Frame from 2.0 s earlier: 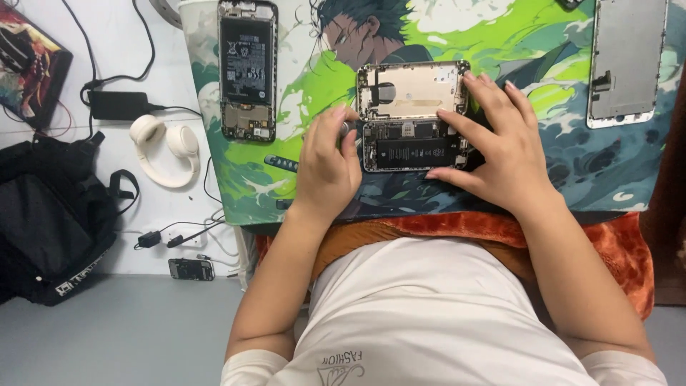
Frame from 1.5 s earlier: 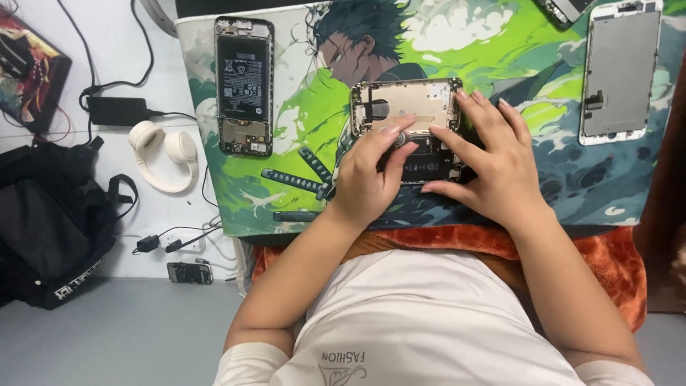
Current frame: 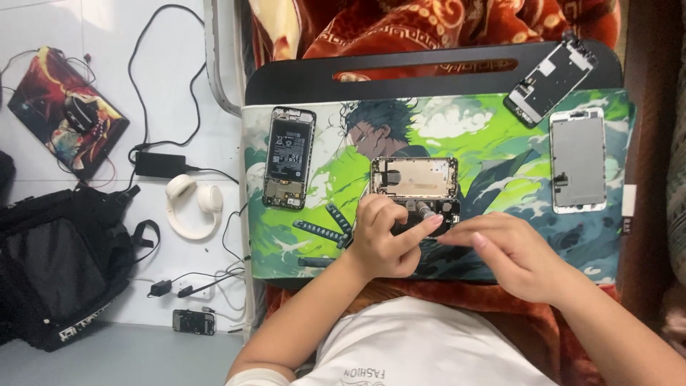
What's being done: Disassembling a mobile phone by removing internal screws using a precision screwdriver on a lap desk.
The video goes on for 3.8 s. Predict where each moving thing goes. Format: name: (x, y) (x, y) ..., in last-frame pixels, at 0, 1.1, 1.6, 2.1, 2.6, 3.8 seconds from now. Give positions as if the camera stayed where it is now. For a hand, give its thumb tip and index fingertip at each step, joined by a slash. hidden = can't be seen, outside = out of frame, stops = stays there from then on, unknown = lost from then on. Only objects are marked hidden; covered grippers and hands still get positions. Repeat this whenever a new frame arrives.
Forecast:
gray precision screwdriver: (426, 214) hidden (418, 198) (409, 196) (426, 199) hidden
left hand: (413, 233)/(438, 218) (412, 217)/(429, 193) (418, 207)/(428, 192) (418, 202)/(405, 178) (432, 204)/(422, 179) (440, 202)/(447, 187)
right hand: (472, 245)/(445, 251) (427, 230)/(435, 196) (424, 229)/(434, 197) (434, 218)/(438, 196) (476, 196)/(464, 204) (457, 196)/(458, 197)

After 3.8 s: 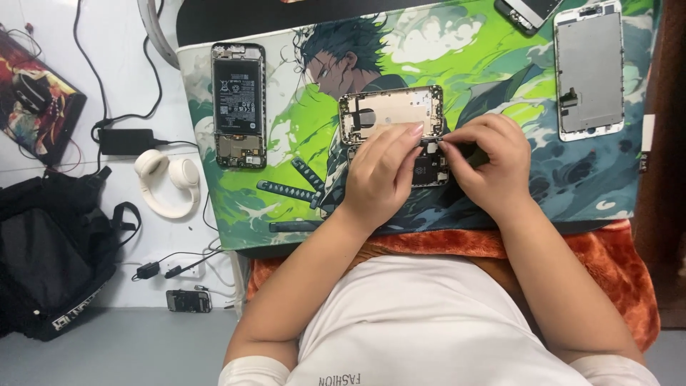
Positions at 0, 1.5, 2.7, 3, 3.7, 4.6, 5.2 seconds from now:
gray precision screwdriver: hidden (399, 138) (502, 157) (511, 171) (507, 175) (503, 166) (434, 172)
left hand: (421, 146)/(425, 125) (410, 141)/(394, 123) unknown
right hand: (445, 138)/(446, 138) (442, 144)/(443, 148) (468, 152)/(478, 161) (475, 147)/(484, 173) (472, 152)/(477, 175) (457, 160)/(463, 166) (441, 166)/(446, 172)

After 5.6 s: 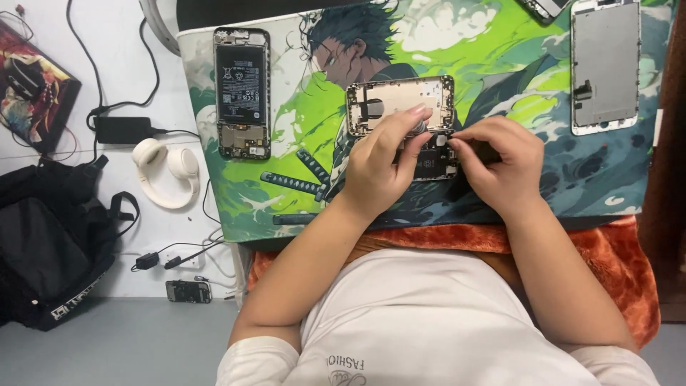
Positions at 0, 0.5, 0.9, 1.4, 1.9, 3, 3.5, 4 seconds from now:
gray precision screwdriver: (417, 129) (420, 128) (422, 128) (429, 130) hidden (430, 135) (422, 134) (430, 134)
left hand: (427, 132)/(422, 104) (428, 130)/(429, 102) (430, 130)/(432, 103) (435, 135)/(440, 108) (428, 153)/(462, 129) (438, 143)/(430, 108) (428, 143)/(413, 111) (439, 142)/(412, 115)
right hand: (459, 133)/(457, 133) (455, 139)/(452, 137) (455, 140)/(451, 138) (456, 138)/(452, 136) (457, 138)/(453, 136) (449, 140)/(447, 142) (469, 132)/(460, 144) (476, 134)/(473, 150)

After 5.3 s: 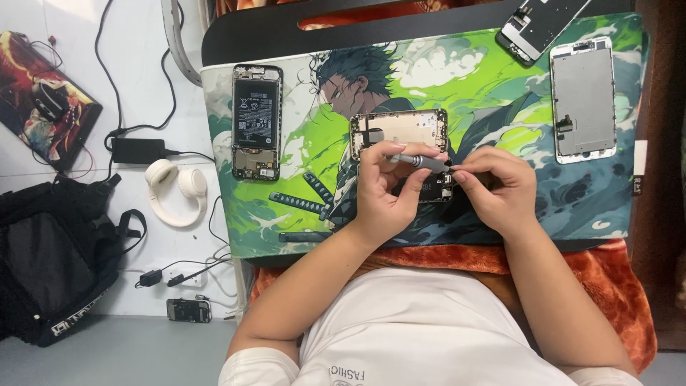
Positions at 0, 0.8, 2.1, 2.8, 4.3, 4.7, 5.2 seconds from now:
gray precision screwdriver: (423, 163) (437, 165) (442, 172) (434, 171) (456, 179) (453, 187) (455, 182)
left hand: (429, 168)/(404, 147) (444, 170)/(444, 147) (438, 191)/(464, 169) (444, 177)/(438, 153) (439, 203)/(474, 189) (441, 209)/(479, 192) (446, 197)/(481, 183)

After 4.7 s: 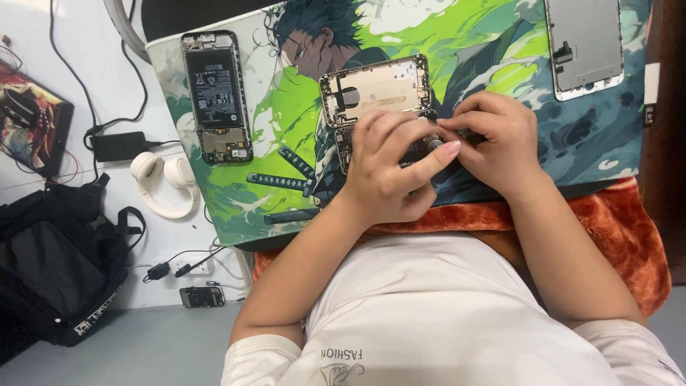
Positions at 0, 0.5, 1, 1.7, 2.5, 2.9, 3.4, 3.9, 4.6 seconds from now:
gray precision screwdriver: (435, 144) (437, 137) (417, 128) (427, 133) (418, 130) (412, 128) (427, 124) (452, 139) (446, 128)
left hand: (426, 169)/(463, 146) (429, 156)/(465, 136) (425, 134)/(423, 107) (430, 136)/(436, 113) (429, 136)/(425, 111) (423, 134)/(406, 108) (434, 131)/(432, 106) (443, 154)/(471, 138) (441, 145)/(470, 123)

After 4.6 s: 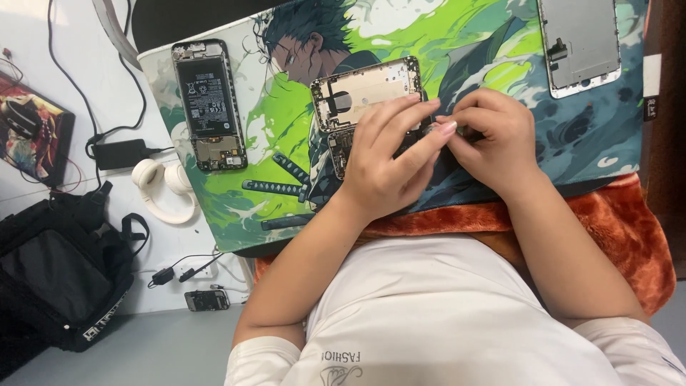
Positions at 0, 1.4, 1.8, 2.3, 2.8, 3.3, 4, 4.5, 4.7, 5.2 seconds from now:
gray precision screwdriver: (435, 129) (437, 129) (415, 126) (426, 130) (430, 130) (414, 124) hidden hidden hidden (416, 128)
left hand: (432, 146)/(459, 123) (426, 143)/(459, 124) (420, 132)/(416, 108) (426, 134)/(433, 113) (425, 148)/(452, 128) (419, 128)/(417, 101) (426, 134)/(434, 113) (427, 137)/(443, 118) (430, 141)/(444, 122) (419, 133)/(420, 111)

